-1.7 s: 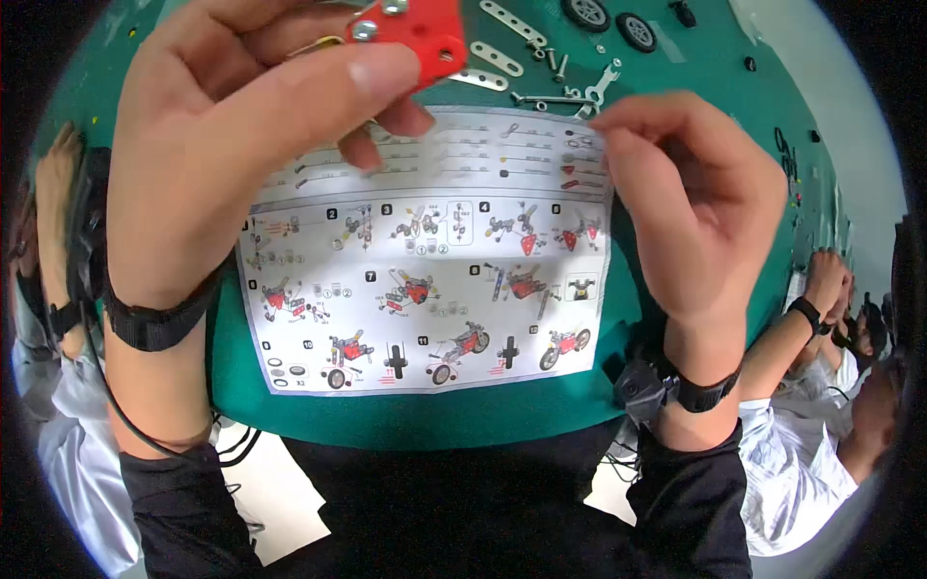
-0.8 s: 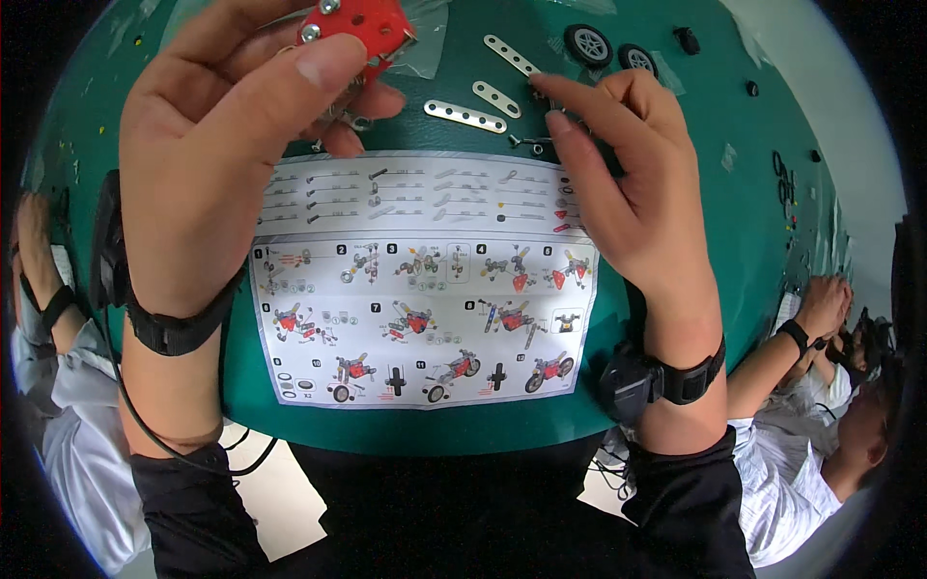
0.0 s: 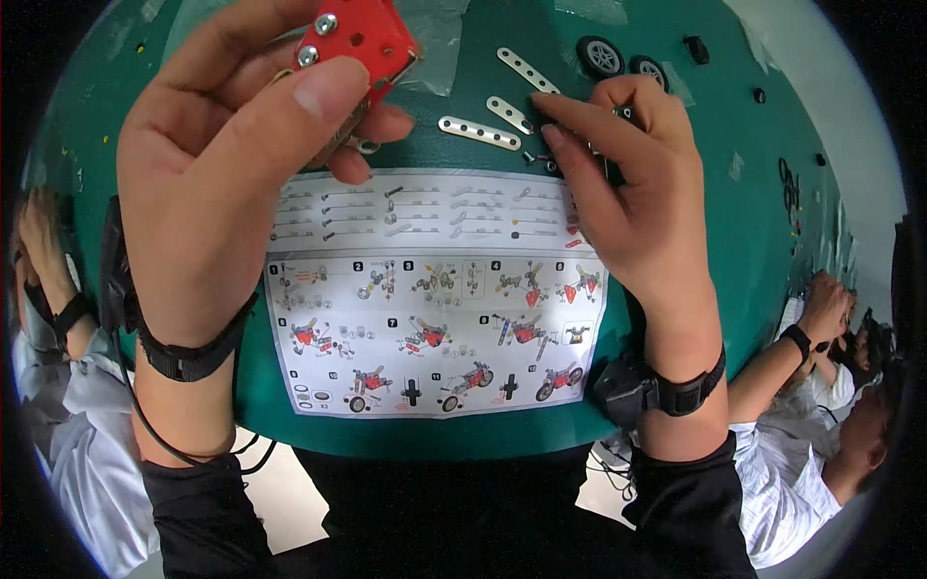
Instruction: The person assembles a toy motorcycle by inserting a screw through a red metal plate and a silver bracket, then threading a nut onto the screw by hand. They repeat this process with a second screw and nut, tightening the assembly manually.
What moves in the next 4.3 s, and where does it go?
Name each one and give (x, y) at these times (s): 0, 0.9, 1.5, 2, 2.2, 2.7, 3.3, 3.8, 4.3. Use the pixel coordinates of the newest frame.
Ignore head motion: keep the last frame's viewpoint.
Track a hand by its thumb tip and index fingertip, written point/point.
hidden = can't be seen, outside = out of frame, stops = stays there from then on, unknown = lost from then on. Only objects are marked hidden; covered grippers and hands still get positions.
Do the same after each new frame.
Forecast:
red and silver toy motorcycle assembly: (359, 43) (401, 75) (390, 72) (461, 159) (468, 171) (497, 196) hidden hidden hidden
short silver screw: hidden hidden hidden (530, 226) (547, 237) (537, 233) (545, 232) (549, 226) hidden
left hand: (295, 83)/(316, 7) (357, 105)/(370, 38) (359, 79)/(366, 18) (439, 194)/(436, 104) (441, 209)/(446, 109) (455, 239)/(469, 125) unknown
right hand: (576, 138)/(568, 108) (643, 126)/(636, 104) (654, 134)/(635, 97) (577, 241)/(569, 219) (562, 250)/(562, 227) (558, 257)/(556, 226) (572, 248)/(557, 238) (594, 250)/(571, 224) (573, 234)/(560, 207)

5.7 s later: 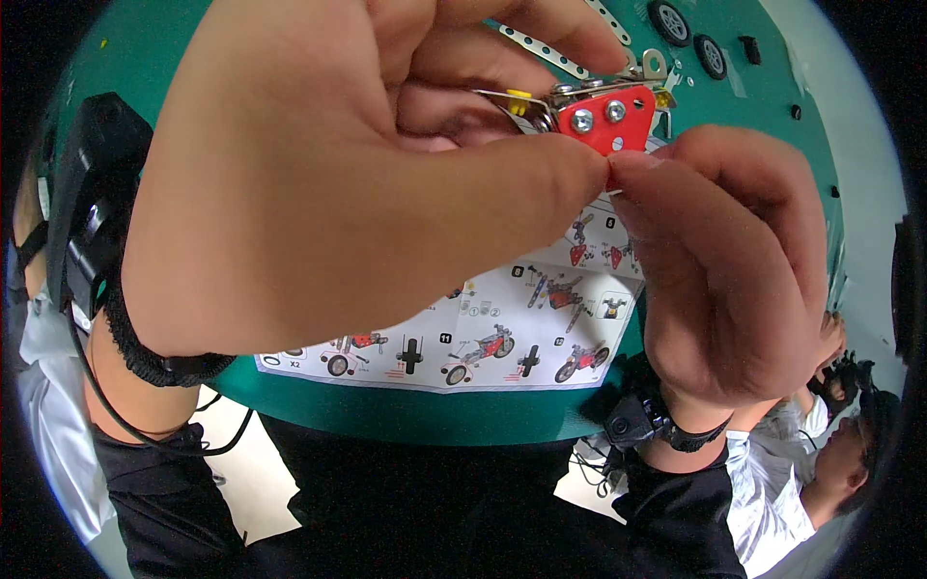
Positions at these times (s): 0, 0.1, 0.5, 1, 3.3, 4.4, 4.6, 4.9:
red and silver toy motorcycle assembly: hidden hidden hidden hidden (600, 135) (572, 263) (549, 213) (539, 68)
short silver screw: (614, 193) (619, 195) (635, 183) (627, 175) (614, 225) (608, 273) (578, 232) hidden
right hand: (631, 205)/(621, 141) (632, 209)/(629, 155) (650, 203)/(662, 171) (655, 201)/(678, 149) (634, 270)/(661, 202) (616, 272)/(649, 223) (676, 183)/(699, 150) (674, 157)/(678, 139)

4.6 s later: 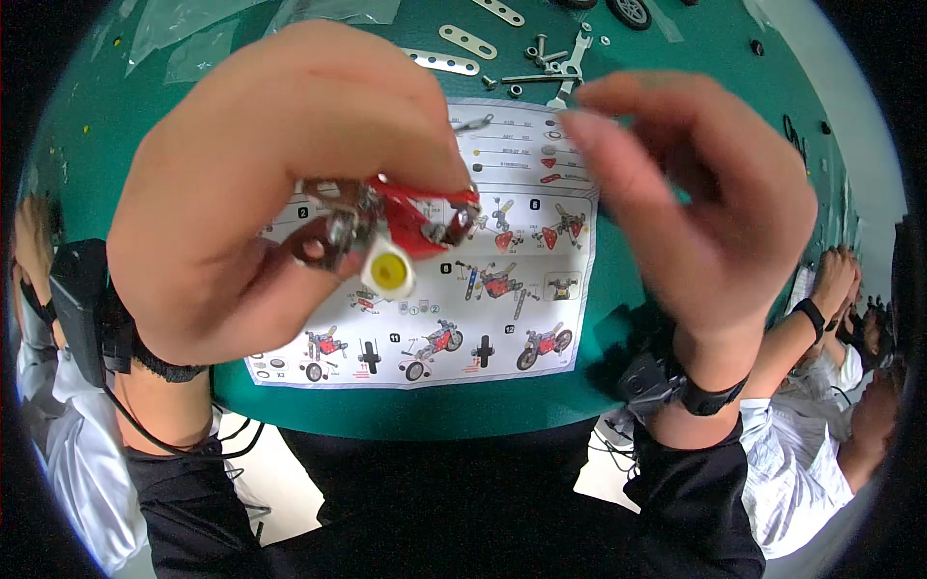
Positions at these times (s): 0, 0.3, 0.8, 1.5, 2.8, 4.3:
red and silver toy motorcycle assembly: (406, 224) (378, 109) (369, 128) (370, 123) (364, 148) (373, 78)
left hand: (384, 242)/(401, 171) (352, 133)/(395, 70) (371, 146)/(386, 89) (354, 157)/(372, 107) (342, 188)/(401, 120) (397, 120)/(384, 56)
right hand: (573, 157)/(586, 115) (598, 129)/(602, 109) (614, 100)/(620, 93) (600, 74)/(627, 78) (648, 108)/(682, 159) (531, 98)/(540, 85)

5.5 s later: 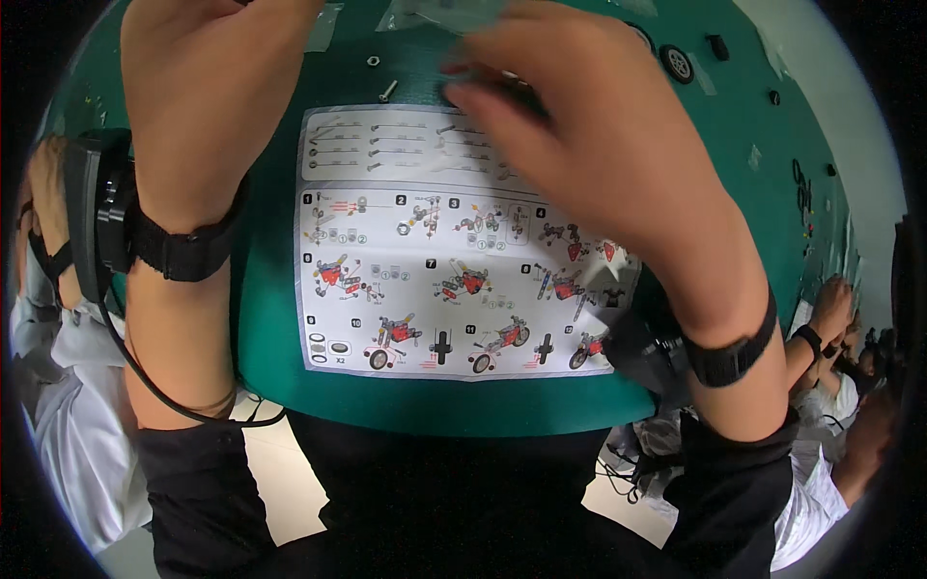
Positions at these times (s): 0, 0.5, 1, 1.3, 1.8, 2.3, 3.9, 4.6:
red and silver toy motorcycle assembly: hidden hidden (475, 13) (535, 112) (574, 172) (573, 180) (502, 66) (541, 139)
small silver nut: (372, 61) (442, 67) (551, 93) (633, 127) hidden hidden hidden hidden
left hand: outside outside (511, 39)/outside (507, 154)/(559, 79) (501, 170)/(573, 102) (481, 174)/(577, 118) (513, 92)/(539, 41) (517, 145)/(559, 98)
right hand: (476, 84)/(479, 66) (417, 53)/(420, 62) (574, 71)/(566, 70) (643, 148)/(644, 117) (627, 170)/(641, 150) (609, 180)/(623, 150) (642, 198)/(655, 201) (611, 228)/(622, 215)

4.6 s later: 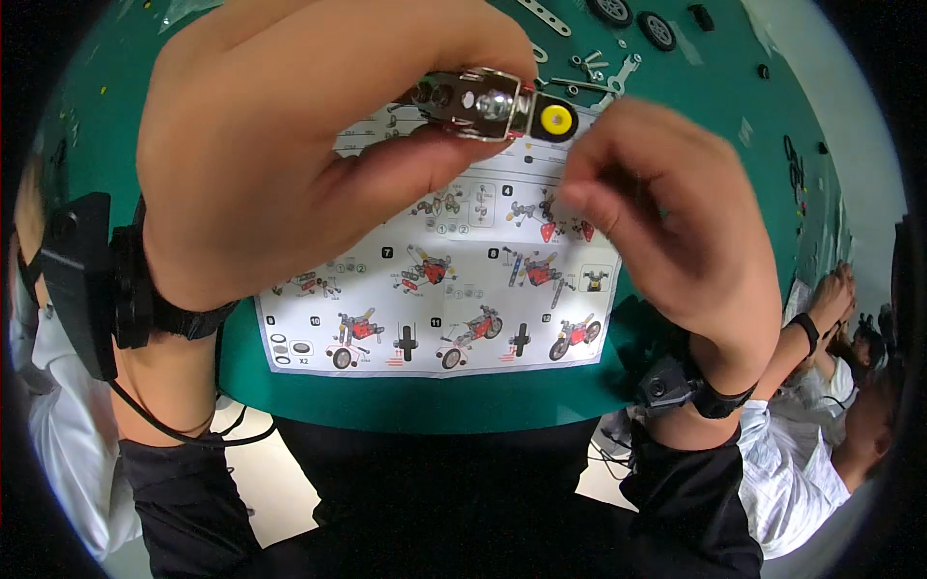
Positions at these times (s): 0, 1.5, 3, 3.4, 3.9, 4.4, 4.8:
red and silver toy motorcycle assembly: (492, 107) (528, 140) (465, 38) (501, 134) (526, 210) (545, 272) (552, 281)
left hand: (468, 117)/(509, 59) (405, 117)/(493, 47) (384, 61)/outside (420, 112)/(554, 43) (415, 179)/(519, 96) (387, 255)/(444, 129) (379, 251)/(434, 144)
right hand: (586, 205)/(597, 189) (630, 157)/(605, 116) (569, 193)/(566, 161) (544, 193)/(550, 169) (620, 171)/(657, 145) (581, 197)/(627, 161) (568, 215)/(618, 166)

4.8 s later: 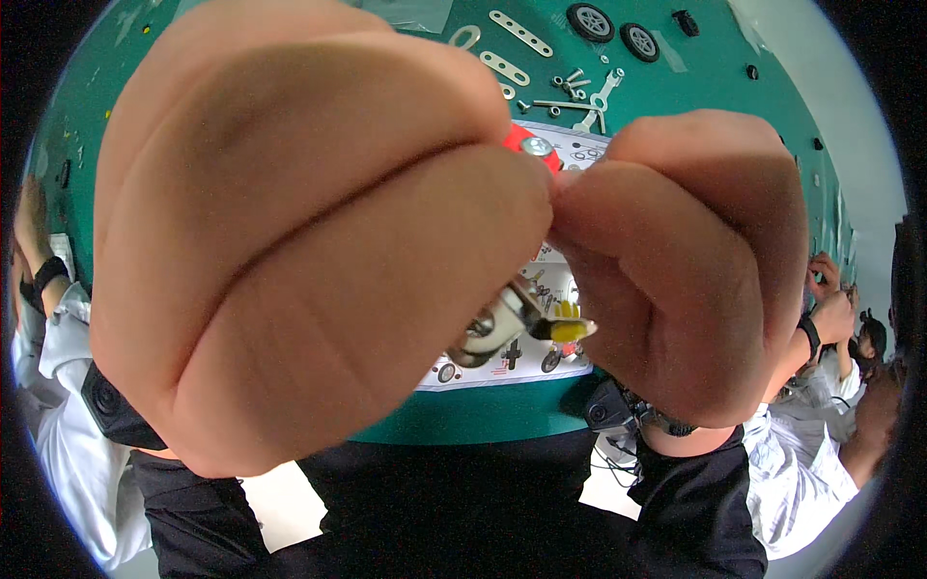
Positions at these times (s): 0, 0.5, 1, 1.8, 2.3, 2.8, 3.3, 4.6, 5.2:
red and silver toy motorcycle assembly: (519, 282) (516, 285) (499, 266) (502, 269) (510, 264) (510, 259) (497, 180) stops
thin metal screwdriver: (566, 104) (566, 104) (566, 104) (566, 104) (566, 104) (566, 104) (566, 104) (608, 107) (658, 72)
left hand: (373, 261)/(410, 171) (355, 264)/(385, 176) (381, 227)/(419, 134) (364, 219)/(410, 142) (381, 230)/(419, 152) (372, 213)/(402, 145) (345, 155)/(444, 99) (364, 166)/(495, 118) (389, 156)/(507, 111)
right hand: (538, 225)/(566, 179) (547, 233)/(566, 188) (569, 230)/(571, 183) (619, 204)/(624, 163) (589, 254)/(568, 187) (616, 249)/(587, 183) (654, 176)/(663, 168) (629, 118)/(638, 112) (663, 105)/(663, 77)

